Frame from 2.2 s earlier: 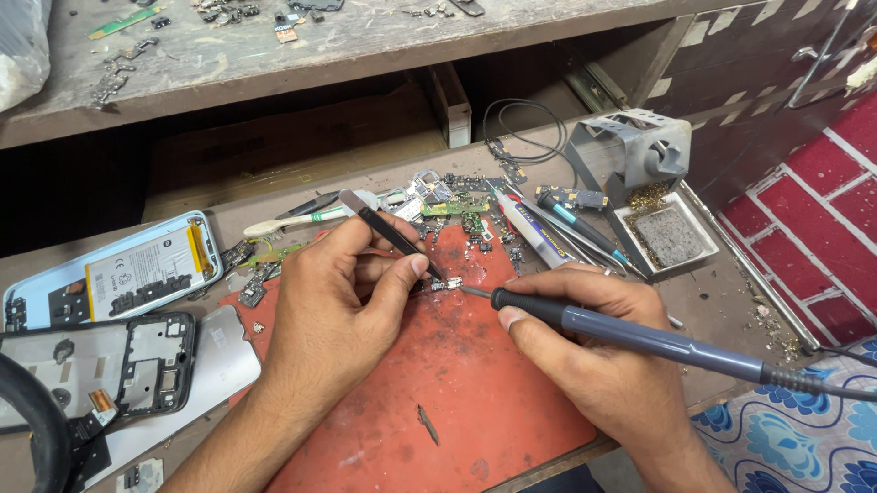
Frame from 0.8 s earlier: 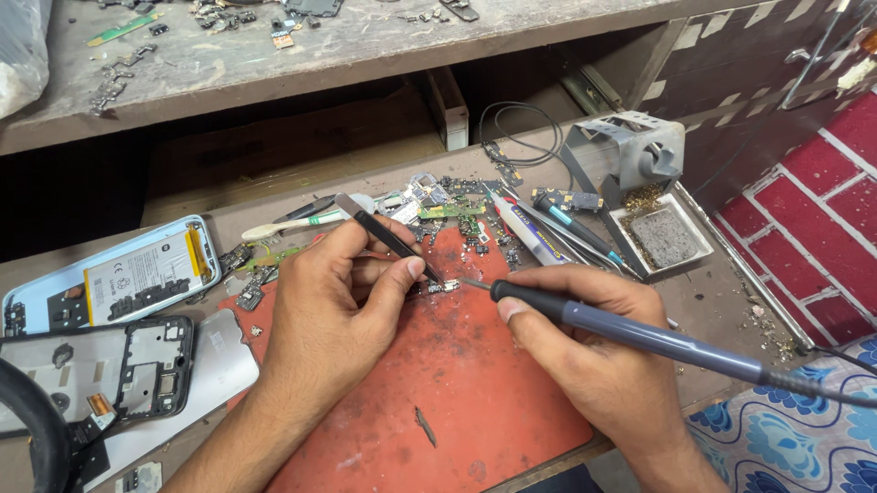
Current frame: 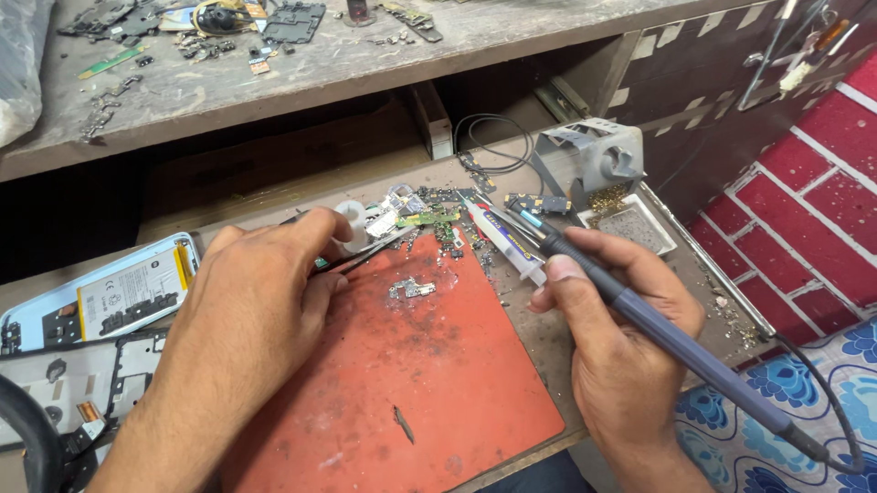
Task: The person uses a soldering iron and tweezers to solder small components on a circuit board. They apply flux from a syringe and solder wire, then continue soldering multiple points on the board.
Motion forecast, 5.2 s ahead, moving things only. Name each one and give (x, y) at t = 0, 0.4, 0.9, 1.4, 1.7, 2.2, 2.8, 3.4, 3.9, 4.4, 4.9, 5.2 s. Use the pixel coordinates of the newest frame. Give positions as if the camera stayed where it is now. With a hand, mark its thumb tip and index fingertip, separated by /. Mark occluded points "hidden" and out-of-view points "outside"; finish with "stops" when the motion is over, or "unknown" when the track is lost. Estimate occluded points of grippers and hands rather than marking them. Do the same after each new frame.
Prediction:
blue-grey soldering iron: (644, 316) (670, 321) (723, 345) (737, 353) (712, 341) (697, 337) (676, 325) (659, 323) (660, 322) (678, 325) (719, 359) (713, 343)
flux syringe: (510, 249) (510, 249) (538, 280) (473, 129) (342, 181) (349, 216) (353, 211) (361, 217) (363, 219) (346, 197) (545, 251) (469, 209)
left hand: (331, 275)/(335, 245) (348, 281)/(340, 264) (503, 269)/(532, 262) (455, 155)/(463, 108) (343, 203)/(274, 60) (362, 249)/(302, 114) (367, 240)/(276, 125) (370, 241)/(291, 133) (368, 242)/(293, 135) (351, 231)/(274, 110) (473, 238)/(534, 216) (499, 236)/(528, 228)
right hand: (557, 267)/(564, 233) (603, 257)/(610, 220) (709, 255)/(688, 216) (749, 274)/(705, 224) (705, 262)/(652, 227) (674, 255)/(633, 221) (637, 249)/(601, 224) (607, 252)/(571, 229) (607, 251)/(572, 229) (642, 252)/(607, 225) (678, 275)/(696, 243) (668, 263)/(674, 235)

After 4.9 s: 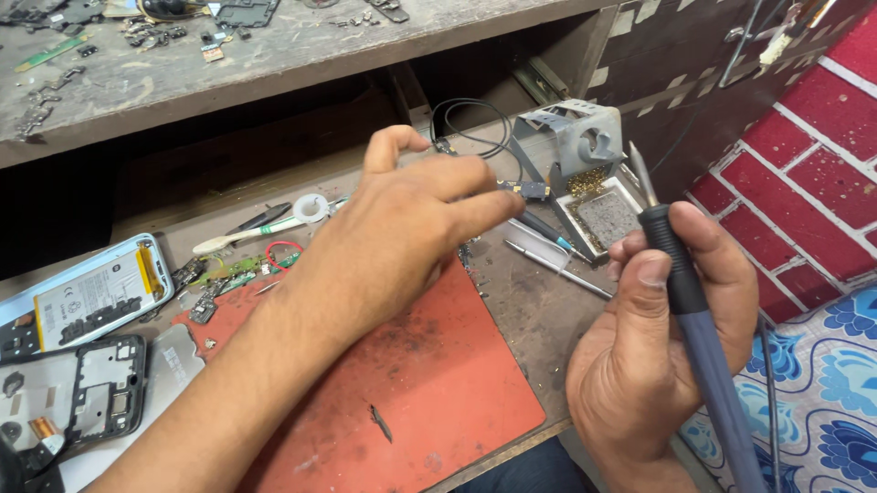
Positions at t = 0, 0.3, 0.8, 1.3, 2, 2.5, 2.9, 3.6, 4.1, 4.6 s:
blue-grey soldering iron: (700, 342) (694, 326) (676, 297) (676, 275) (607, 235) (570, 212) (593, 212) stops
flux syringe: (521, 240) (438, 205) stops
white solder wire spool: (312, 212) (312, 212) (312, 212) (321, 220) (338, 196) (334, 193) (359, 205) (357, 219) stops
left hand: (451, 228)/(512, 203) (480, 225)/(509, 215) (346, 209)/(340, 158) (327, 228)/(322, 196) (349, 220)/(333, 148) (346, 222)/(330, 149) (364, 236)/(357, 182) (375, 246)/(360, 209) stops
right hand: (658, 259)/(676, 226) (648, 247)/(655, 218) (603, 256)/(590, 229) (616, 244)/(587, 232) (509, 225)/(501, 217) (468, 203)/(461, 185) (495, 212)/(490, 207) (512, 207)/(507, 216) stops

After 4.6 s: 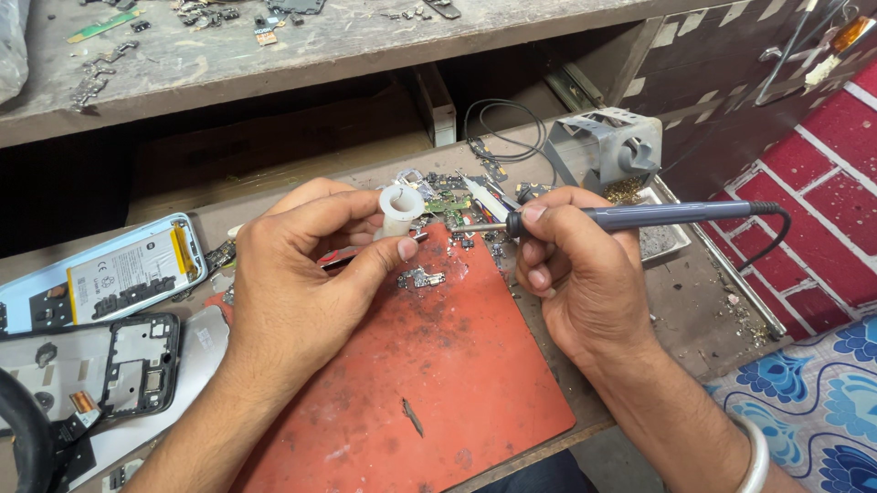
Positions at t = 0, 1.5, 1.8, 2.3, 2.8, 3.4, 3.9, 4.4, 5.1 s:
blue-grey soldering iron: (626, 216) (626, 225) (610, 227) (670, 258) (660, 263) (613, 286) (601, 294) (600, 306) (601, 301)
black tweezers: (343, 259) (343, 259) (343, 259) (343, 259) (400, 230) (374, 207) (388, 221) stops
white solder wire spool: (399, 215) (344, 198) (344, 198) (344, 198) (344, 198) (344, 198) (344, 198) hidden hidden
left hand: (404, 244)/(394, 202) (333, 227)/(332, 169) (405, 279)/(409, 260) (366, 236)/(362, 222) (374, 252)/(357, 243) (377, 228)/(379, 219) (397, 248)/(381, 247) (389, 245)/(377, 240) (389, 244)/(380, 236)
right hand: (544, 212)/(537, 219) (532, 211)/(524, 216) (514, 224)/(494, 210) (565, 232)/(547, 215) (553, 243)/(537, 223) (499, 283)/(492, 259) (492, 299)/(488, 278) stops

